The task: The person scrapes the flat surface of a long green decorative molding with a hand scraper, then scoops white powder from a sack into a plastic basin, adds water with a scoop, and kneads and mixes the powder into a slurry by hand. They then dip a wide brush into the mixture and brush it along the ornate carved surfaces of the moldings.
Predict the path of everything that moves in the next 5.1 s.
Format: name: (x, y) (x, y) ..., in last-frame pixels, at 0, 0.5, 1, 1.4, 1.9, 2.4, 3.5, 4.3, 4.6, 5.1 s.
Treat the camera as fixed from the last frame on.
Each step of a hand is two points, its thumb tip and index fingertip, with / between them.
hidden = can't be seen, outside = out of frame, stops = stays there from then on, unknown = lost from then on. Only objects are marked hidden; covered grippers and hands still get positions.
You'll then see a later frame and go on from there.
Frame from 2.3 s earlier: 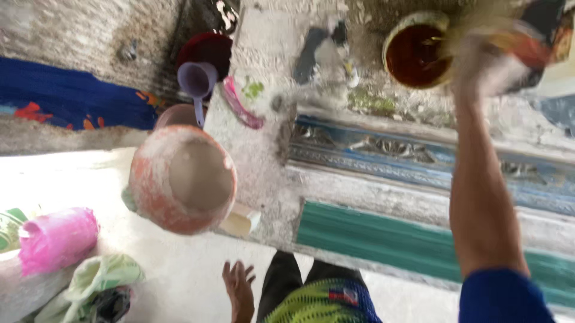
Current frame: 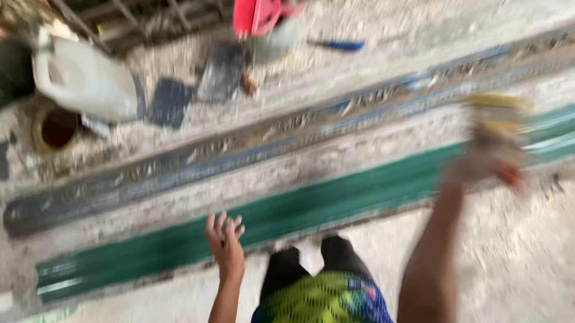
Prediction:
wide paintbrush with red-tipped handle: (499, 135) outside outside (499, 76) (554, 29) outside (269, 135) outside outside (361, 78)
left hand: (220, 221)/(205, 214) (295, 163)/(279, 154) (385, 120)/(368, 114) (400, 111)/(382, 104) (389, 128)/(369, 123) (376, 140)/(359, 135) (253, 211)/(240, 208) (370, 168)/(357, 160) (358, 184)/(342, 176) (263, 251)/(250, 246)

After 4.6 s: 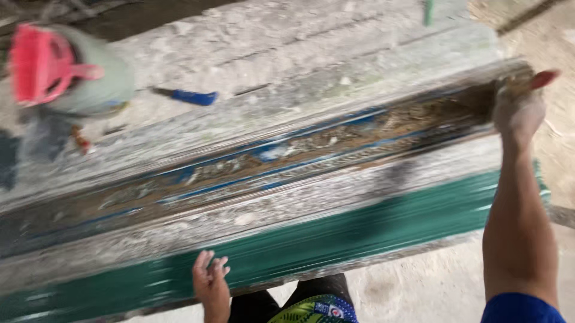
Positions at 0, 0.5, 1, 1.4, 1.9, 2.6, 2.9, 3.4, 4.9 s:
wide paintbrush with red-tipped handle: (519, 86) (223, 140) (52, 184) outside outside (14, 237) outside outside (147, 215)
left hand: (220, 260)/(207, 248) outside/(110, 317) outside outside outside outside outside outside outside
right hand: (509, 89)/(513, 89) (212, 140)/(223, 137) (42, 185)/(49, 178) outside outside (7, 226)/(14, 221) outside outside (150, 221)/(143, 210)

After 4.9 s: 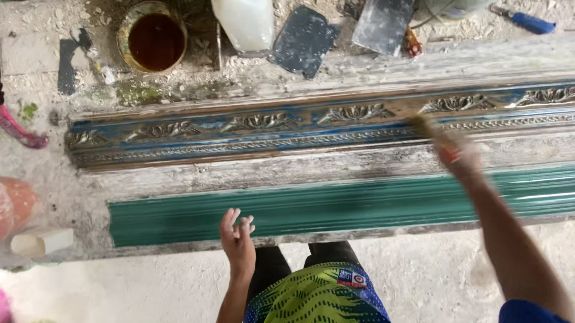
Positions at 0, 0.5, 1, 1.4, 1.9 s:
wide paintbrush with red-tipped handle: (434, 136) (301, 139) (415, 132) outside outside
left hand: (232, 228)/(221, 217) (236, 252)/(223, 244) (298, 270)/(281, 263) (414, 260)/(396, 250) (529, 264)/(507, 257)
right hand: (433, 144)/(432, 131) (301, 151)/(301, 141) (424, 142)/(425, 133) outside outside

